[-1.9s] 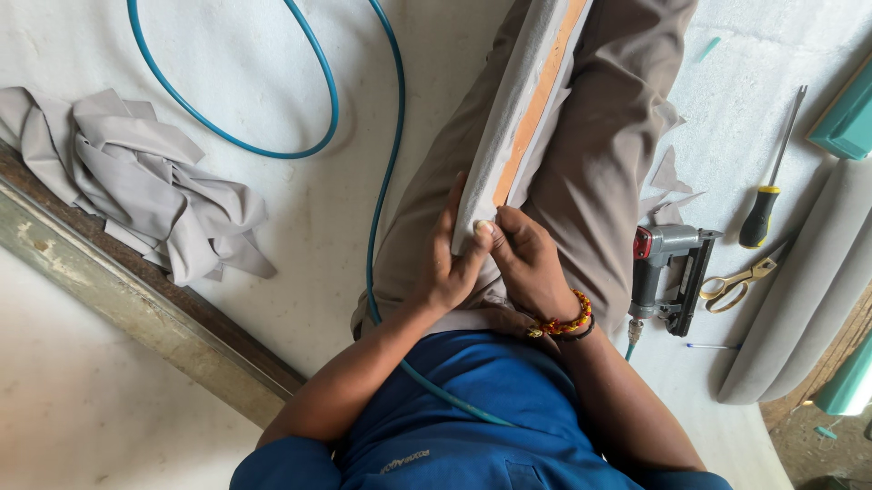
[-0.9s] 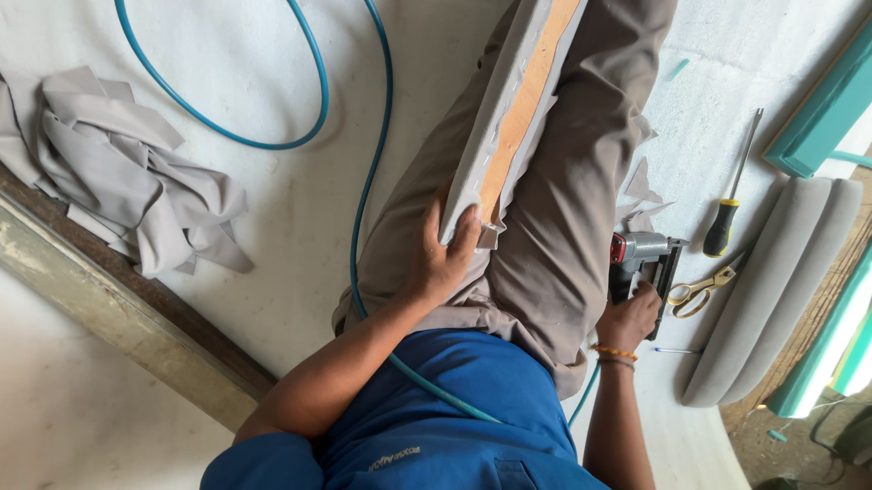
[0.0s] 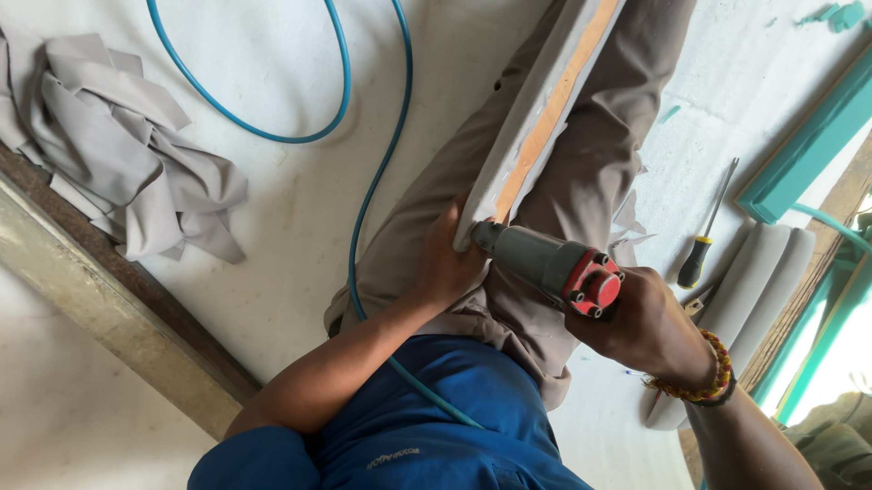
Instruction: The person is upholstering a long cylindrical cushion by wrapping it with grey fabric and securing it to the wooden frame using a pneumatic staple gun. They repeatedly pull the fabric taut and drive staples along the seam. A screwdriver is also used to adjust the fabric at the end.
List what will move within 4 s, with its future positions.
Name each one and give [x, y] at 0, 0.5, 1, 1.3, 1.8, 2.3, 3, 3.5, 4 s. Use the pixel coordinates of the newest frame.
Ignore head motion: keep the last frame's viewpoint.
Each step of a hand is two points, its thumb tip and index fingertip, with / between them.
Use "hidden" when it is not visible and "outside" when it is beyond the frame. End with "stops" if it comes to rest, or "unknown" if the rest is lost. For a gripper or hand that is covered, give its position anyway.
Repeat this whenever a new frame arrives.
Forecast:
grey fabric-wrapped cushion board: [545, 98] [549, 90] [551, 91] [551, 89] [554, 87] [567, 91] [572, 55] [496, 104] [679, 123]
grey and red pneumatic staple gun: [556, 269] [623, 250] [602, 246] [576, 239] [575, 239] [648, 286] [614, 326] stops
left hand: [493, 220]/[479, 179] [492, 221]/[474, 176] [492, 223]/[494, 183] [494, 227]/[499, 201] [493, 229]/[496, 213] [487, 233]/[485, 194] [476, 252]/[474, 196] [464, 255]/[469, 218] [515, 372]/[557, 347]
right hand: [573, 321]/[582, 304] [607, 299]/[618, 273] [596, 299]/[606, 272] [585, 292]/[600, 289] [591, 287]/[597, 278] [623, 313]/[650, 305] [453, 226]/[542, 170] [454, 20]/outside [573, 112]/outside

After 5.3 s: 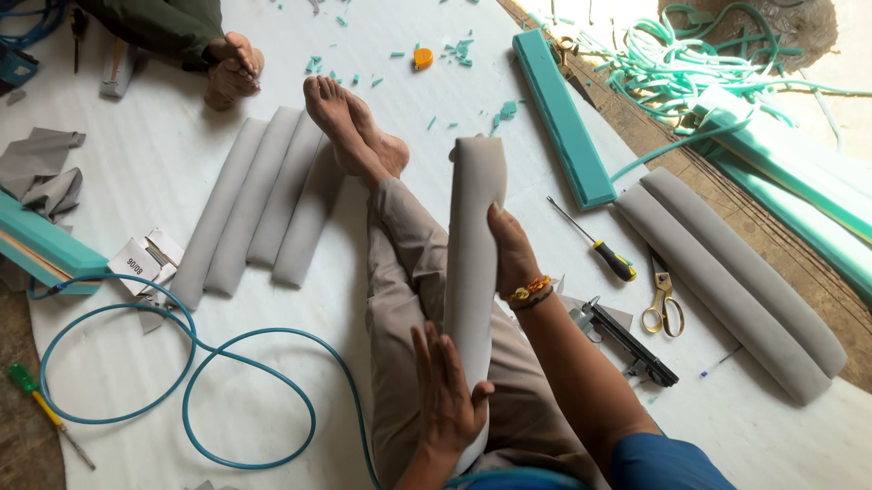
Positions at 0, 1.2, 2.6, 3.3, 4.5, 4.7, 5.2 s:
grey fabric-wrapped cushion board: [471, 286] [448, 315] [454, 335] [454, 335] [466, 353] stops
grey and red pneumatic staple gun: [613, 336] [613, 336] [613, 336] [613, 336] [613, 336] [613, 336] [665, 367]
left hand: [489, 385]/[443, 334] [456, 223]/[420, 177] [445, 265]/[402, 237] [442, 272]/[401, 237] [440, 276]/[432, 266] [441, 272]/[411, 245] [443, 276]/[402, 245]
right hand: [495, 204]/[467, 207] [451, 143]/[439, 177] [411, 221]/[427, 233] [417, 224]/[437, 237] [424, 234]/[439, 239] [528, 244]/[538, 246] [648, 403]/[674, 383]

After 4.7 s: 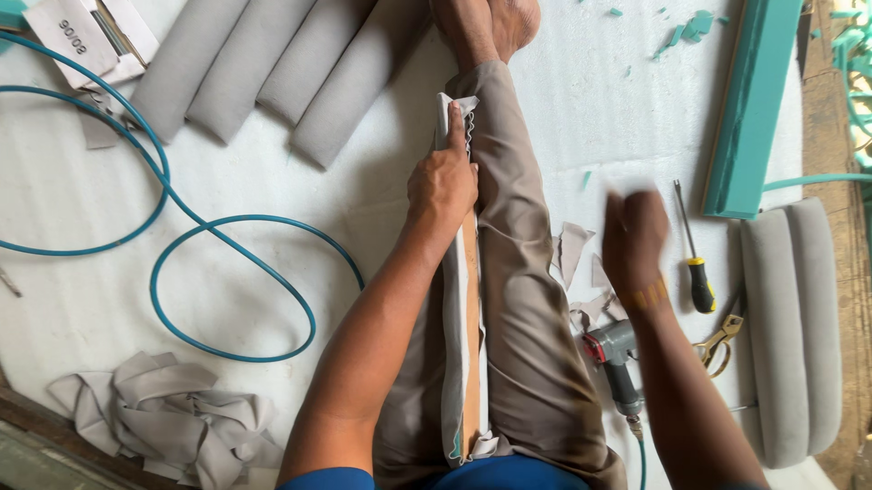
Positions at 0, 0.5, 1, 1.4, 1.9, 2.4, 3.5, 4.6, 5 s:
grey fabric-wrapped cushion board: [463, 279] [463, 283] [470, 284] [478, 289] [483, 289] [483, 283] [523, 272] stops
grey and red pneumatic staple gun: [613, 354] [634, 352] [725, 279] [505, 89] [490, 98] [489, 107] [677, 232] stops
left hand: [473, 166]/[447, 105] [475, 175]/[436, 100] [485, 179]/[446, 105] [491, 187]/[451, 120] [494, 187]/[462, 129] [495, 184]/[465, 139] [564, 223]/[534, 128] [533, 224]/[512, 128] [539, 224]/[520, 116]
right hand: [610, 196]/[623, 209] [597, 367]/[630, 362] [729, 314]/[735, 283] [560, 111]/[568, 92] [541, 115]/[538, 83] [542, 124]/[546, 98] [579, 11]/[550, 73] [567, 102]/[568, 85] [556, 127]/[541, 114]

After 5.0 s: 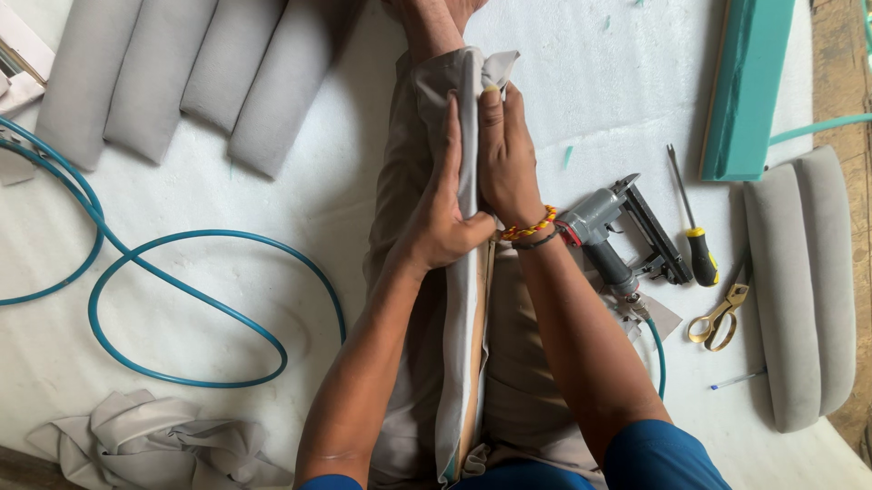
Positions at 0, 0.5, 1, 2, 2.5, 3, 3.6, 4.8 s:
grey and red pneumatic staple gun: [613, 234] [613, 234] [613, 234] [616, 229] [657, 179] [553, 119] [541, 111] [609, 178]
left hand: [482, 215]/[448, 96] [500, 215]/[479, 98] [518, 203]/[469, 63] [487, 182]/[470, 97] [492, 176]/[473, 108] [495, 173]/[481, 116] [496, 172]/[486, 120] [488, 226]/[475, 130]
right hand: [496, 102]/[484, 83] [518, 121]/[494, 86] [515, 127]/[495, 93] [595, 253]/[631, 239] [663, 223]/[673, 176] [601, 172]/[609, 143] [613, 160]/[604, 126] [621, 230]/[628, 217]

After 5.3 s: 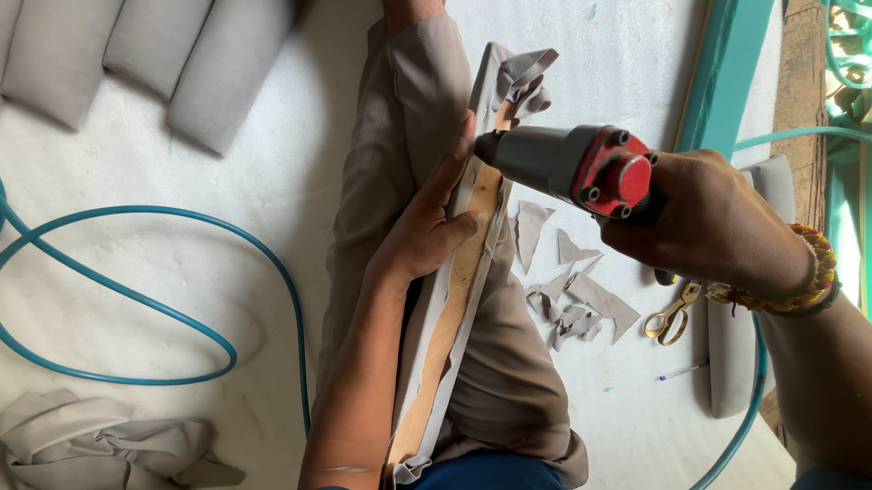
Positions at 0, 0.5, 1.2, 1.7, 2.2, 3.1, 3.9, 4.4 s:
grey fabric-wrapped cushion board: [461, 265] [451, 276] [437, 270] [399, 281] [424, 272] [432, 300] [417, 279] [418, 282]
grey and red pneumatic staple gun: [575, 170] [638, 192] [573, 238] stops
screwdriver with black and yellow handle: [664, 272] [664, 272] [664, 272] [673, 263] [683, 249] [535, 308] [551, 332] [532, 334]
left hand: [475, 220]/[466, 119] [470, 214]/[449, 109] [472, 238]/[421, 138] [408, 258]/[400, 191] [440, 199]/[440, 169] [460, 253]/[452, 214] [458, 252]/[442, 210] [500, 269]/[435, 221]
right hand: [604, 231]/[620, 212] [634, 252]/[666, 210] [515, 203]/[510, 188] [607, 210]/[620, 204] [653, 248]/[659, 237] [525, 336]/[525, 305] [548, 377]/[548, 330] [534, 379]/[532, 332]

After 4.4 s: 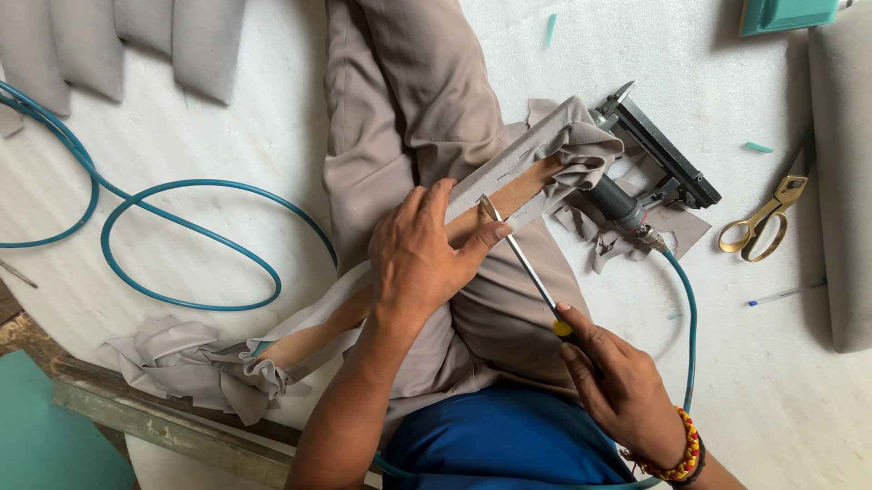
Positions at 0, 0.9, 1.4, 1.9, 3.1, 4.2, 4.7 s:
grey fabric-wrapped cushion board: [422, 252] [422, 251] [421, 248] [419, 253] [403, 256] [401, 253] [401, 248]
screwdriver with black and yellow handle: [552, 308] [542, 299] [530, 293] [526, 301] [549, 299] [557, 276] [554, 287]
left hand: [510, 233]/[445, 183] [516, 215]/[452, 211] [516, 211]/[451, 208] [506, 210]/[448, 208] [508, 198]/[455, 183] [514, 191]/[458, 178] [520, 193]/[460, 175]
right hand: [566, 355]/[562, 303] [556, 340]/[552, 284] [549, 329]/[547, 284] [548, 331]/[531, 296] [562, 308]/[580, 284] [610, 250]/[613, 242] [575, 300]/[585, 276]

